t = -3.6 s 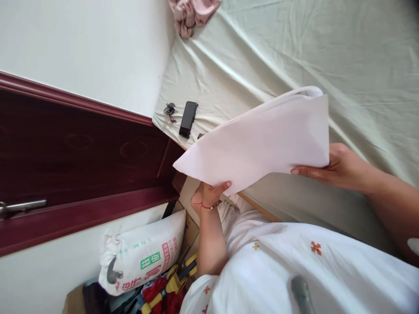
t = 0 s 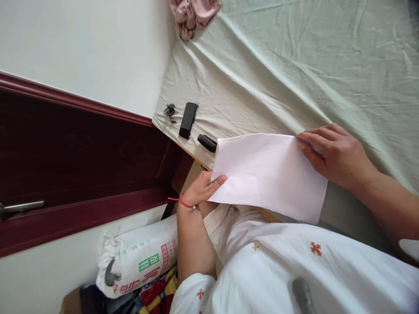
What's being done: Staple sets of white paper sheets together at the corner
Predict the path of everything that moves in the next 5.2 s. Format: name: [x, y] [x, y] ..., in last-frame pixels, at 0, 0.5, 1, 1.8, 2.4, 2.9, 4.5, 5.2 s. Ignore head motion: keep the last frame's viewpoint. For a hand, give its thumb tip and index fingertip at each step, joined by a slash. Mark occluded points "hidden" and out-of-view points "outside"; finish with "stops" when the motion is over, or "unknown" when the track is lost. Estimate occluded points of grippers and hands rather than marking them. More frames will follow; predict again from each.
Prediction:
stack of white paper sheets: [268, 173] [269, 175] [267, 179] [276, 168] [277, 162] [277, 163] [281, 165] [273, 135]
black stapler: [208, 143] [208, 143] [208, 143] [208, 143] [208, 143] hidden [215, 146] [209, 140]
left hand: [227, 179]/[223, 185] [227, 178]/[223, 181] [227, 180]/[215, 192] [225, 162]/[221, 163] [202, 142]/[201, 149] unknown
right hand: [303, 144]/[296, 136] [305, 145]/[302, 147] [302, 156]/[297, 158] [305, 148]/[301, 152] [309, 145]/[306, 151] [309, 145]/[306, 151] [310, 146]/[307, 151] [322, 129]/[321, 132]

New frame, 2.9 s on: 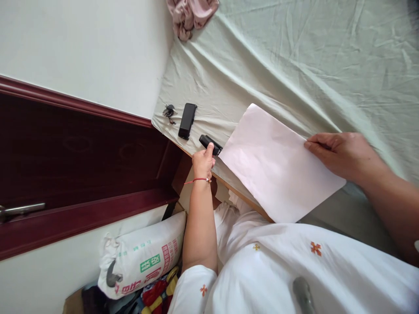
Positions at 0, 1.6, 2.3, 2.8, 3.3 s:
stack of white paper sheets: [276, 163] [281, 165] [272, 135] [270, 158] [265, 153]
black stapler: hidden [214, 148] [207, 142] stops
right hand: [308, 145]/[306, 151] [309, 146]/[306, 151] [321, 129]/[320, 132] [307, 144]/[306, 148] [301, 145]/[302, 148]

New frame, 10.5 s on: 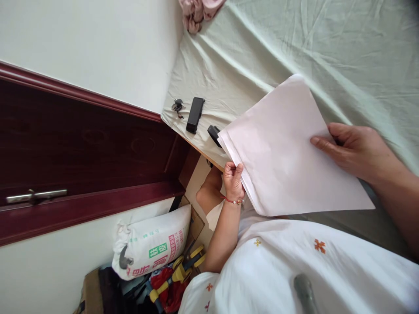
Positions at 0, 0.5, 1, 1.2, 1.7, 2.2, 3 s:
stack of white paper sheets: [285, 155] [287, 150] [288, 155] [287, 155] [277, 160] stops
left hand: [242, 165]/[236, 168] [244, 164]/[240, 163] [245, 167]/[243, 165] [247, 167]/[242, 166] [239, 166]/[235, 168] [241, 166]/[233, 164] [252, 168]/[250, 163]
right hand: [311, 141]/[331, 150] [312, 140]/[314, 147] [310, 143]/[333, 151] [310, 142]/[332, 150] [308, 143]/[308, 145] stops

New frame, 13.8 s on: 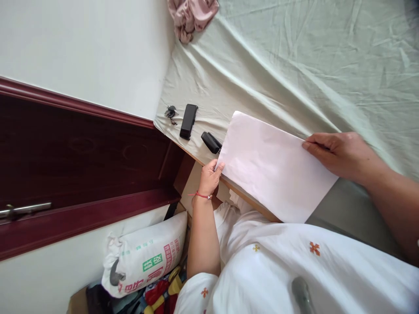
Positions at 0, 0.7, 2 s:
left hand: [226, 162]/[224, 168] [222, 157]/[220, 160] [220, 156]/[208, 146]

